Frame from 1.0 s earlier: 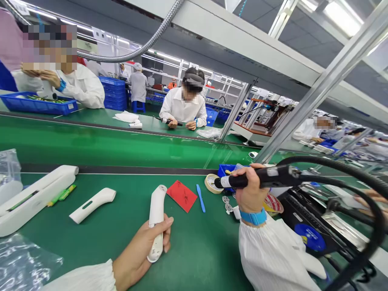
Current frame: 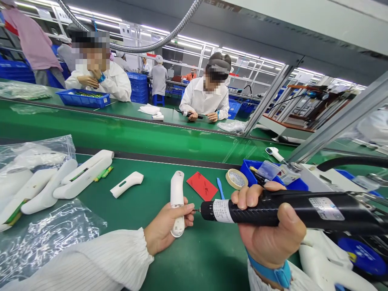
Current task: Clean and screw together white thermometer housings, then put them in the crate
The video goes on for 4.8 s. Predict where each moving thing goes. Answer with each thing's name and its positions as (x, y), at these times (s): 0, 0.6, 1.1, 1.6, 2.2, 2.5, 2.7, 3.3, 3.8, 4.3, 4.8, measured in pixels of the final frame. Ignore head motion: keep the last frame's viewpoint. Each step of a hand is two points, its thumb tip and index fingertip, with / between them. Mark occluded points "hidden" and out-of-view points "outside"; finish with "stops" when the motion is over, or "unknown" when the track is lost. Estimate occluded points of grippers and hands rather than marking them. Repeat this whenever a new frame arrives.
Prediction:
black electric screwdriver: (285, 210) (278, 226) (269, 228) (262, 234) (292, 279) (285, 280) (260, 254) (263, 247) hidden hidden hidden
white thermometer housing: (177, 203) (174, 200) (174, 201) (174, 201) (175, 202) (179, 203) (184, 201) (146, 243) (52, 245) (51, 218) (70, 207)
left hand: (194, 205)/(188, 202) (184, 189)/(183, 202) (184, 190)/(183, 204) (184, 191)/(182, 206) (187, 192)/(184, 202) (179, 187)/(189, 199) (189, 189)/(190, 197) (157, 220)/(163, 237) (45, 220)/(80, 224) (45, 203)/(68, 204) (66, 215)/(79, 190)
right hand: (285, 203)/(271, 190) (274, 225)/(259, 204) (257, 227)/(246, 208) (247, 237)/(240, 217) outside/(265, 240) outside (269, 271)/(249, 268) (241, 206)/(230, 203) (119, 186)/(112, 183) (94, 187)/(94, 181) (120, 172)/(117, 169)

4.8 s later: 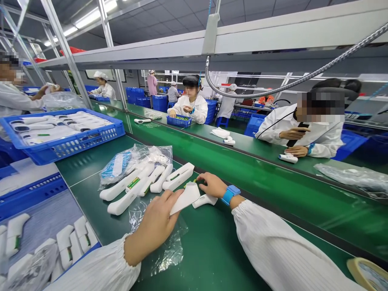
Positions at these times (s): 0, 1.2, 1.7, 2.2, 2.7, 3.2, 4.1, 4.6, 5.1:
white thermometer housing: (181, 201) (185, 165) (190, 187) (188, 186) (194, 187) (197, 191) (202, 195) (200, 187) (195, 188)
pair of green and yellow batteries: hidden hidden hidden (199, 200) (198, 197) (204, 208) (206, 204) (201, 204) (195, 203)
left hand: (179, 207)/(186, 191) (189, 160)/(186, 161) (192, 174)/(196, 177) (186, 170)/(194, 176) (197, 177)/(202, 181) (199, 179)/(206, 182) (207, 192)/(210, 190) (206, 210)/(205, 192) (202, 186)/(207, 183)

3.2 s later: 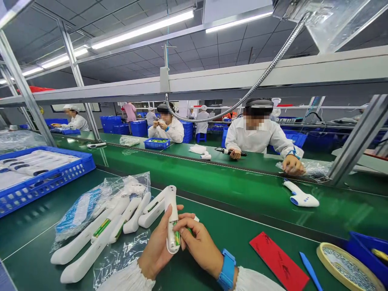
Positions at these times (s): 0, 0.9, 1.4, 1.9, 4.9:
pair of green and yellow batteries: (177, 238) (186, 228) (181, 230) (174, 231) hidden
left hand: (174, 205)/(182, 206) (179, 218)/(186, 214) (183, 238)/(180, 217) (174, 212)/(182, 206) unknown
right hand: (178, 225)/(175, 230) (179, 240)/(183, 228) unknown

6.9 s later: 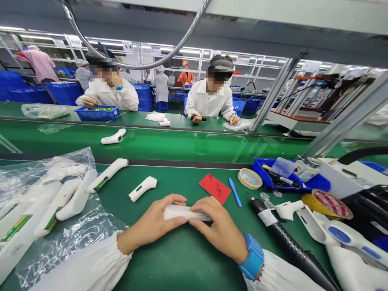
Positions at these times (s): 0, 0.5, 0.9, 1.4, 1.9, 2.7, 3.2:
white thermometer housing: (187, 213) (186, 216) (187, 216) (188, 218) (187, 218) (188, 223) (187, 219)
left hand: (186, 217)/(186, 202) (185, 221)/(186, 207) (185, 222)/(186, 206) (185, 225)/(187, 208) (185, 224)/(187, 206) (189, 224)/(187, 206) (186, 219)/(186, 214)
right hand: (191, 220)/(191, 213) (192, 219)/(193, 218) (191, 219)/(192, 216) (191, 222)/(194, 221) (191, 220)/(192, 215) (195, 220)/(201, 224) (195, 225)/(198, 191)

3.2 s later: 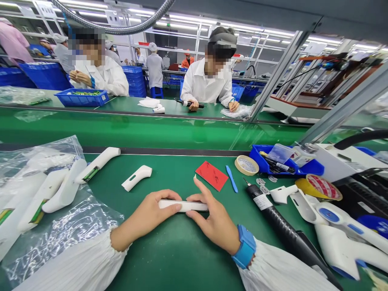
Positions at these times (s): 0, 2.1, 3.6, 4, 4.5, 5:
left hand: (183, 207)/(182, 202) (182, 210)/(183, 202) outside outside outside (96, 170)/(90, 166)
right hand: (192, 212)/(195, 179) (362, 256)/(346, 254) unknown

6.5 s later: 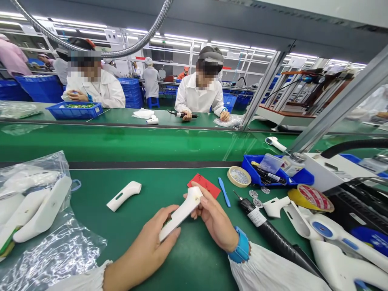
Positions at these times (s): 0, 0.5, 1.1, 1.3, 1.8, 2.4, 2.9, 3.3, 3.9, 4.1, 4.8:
white thermometer housing: (181, 213) (178, 216) (178, 217) (177, 217) (178, 218) (178, 217) (178, 216) (178, 216) (179, 218) (178, 222) (166, 239)
left hand: (178, 228)/(181, 207) (182, 232)/(184, 209) (179, 233)/(184, 214) (179, 233)/(184, 212) (179, 234)/(185, 214) (181, 234)/(186, 211) (180, 234)/(185, 210) (180, 234)/(186, 211) (181, 237)/(187, 216) (183, 236)/(186, 224) (183, 224)/(178, 231)
right hand: (201, 196)/(191, 184) (196, 200)/(192, 188) (197, 204)/(196, 208) (197, 205)/(193, 204) (197, 204)/(199, 209) (200, 199)/(202, 204) (198, 198)/(202, 204) (199, 197)/(202, 205) (201, 196)/(202, 204) (199, 197)/(201, 205) (203, 193)/(204, 202)

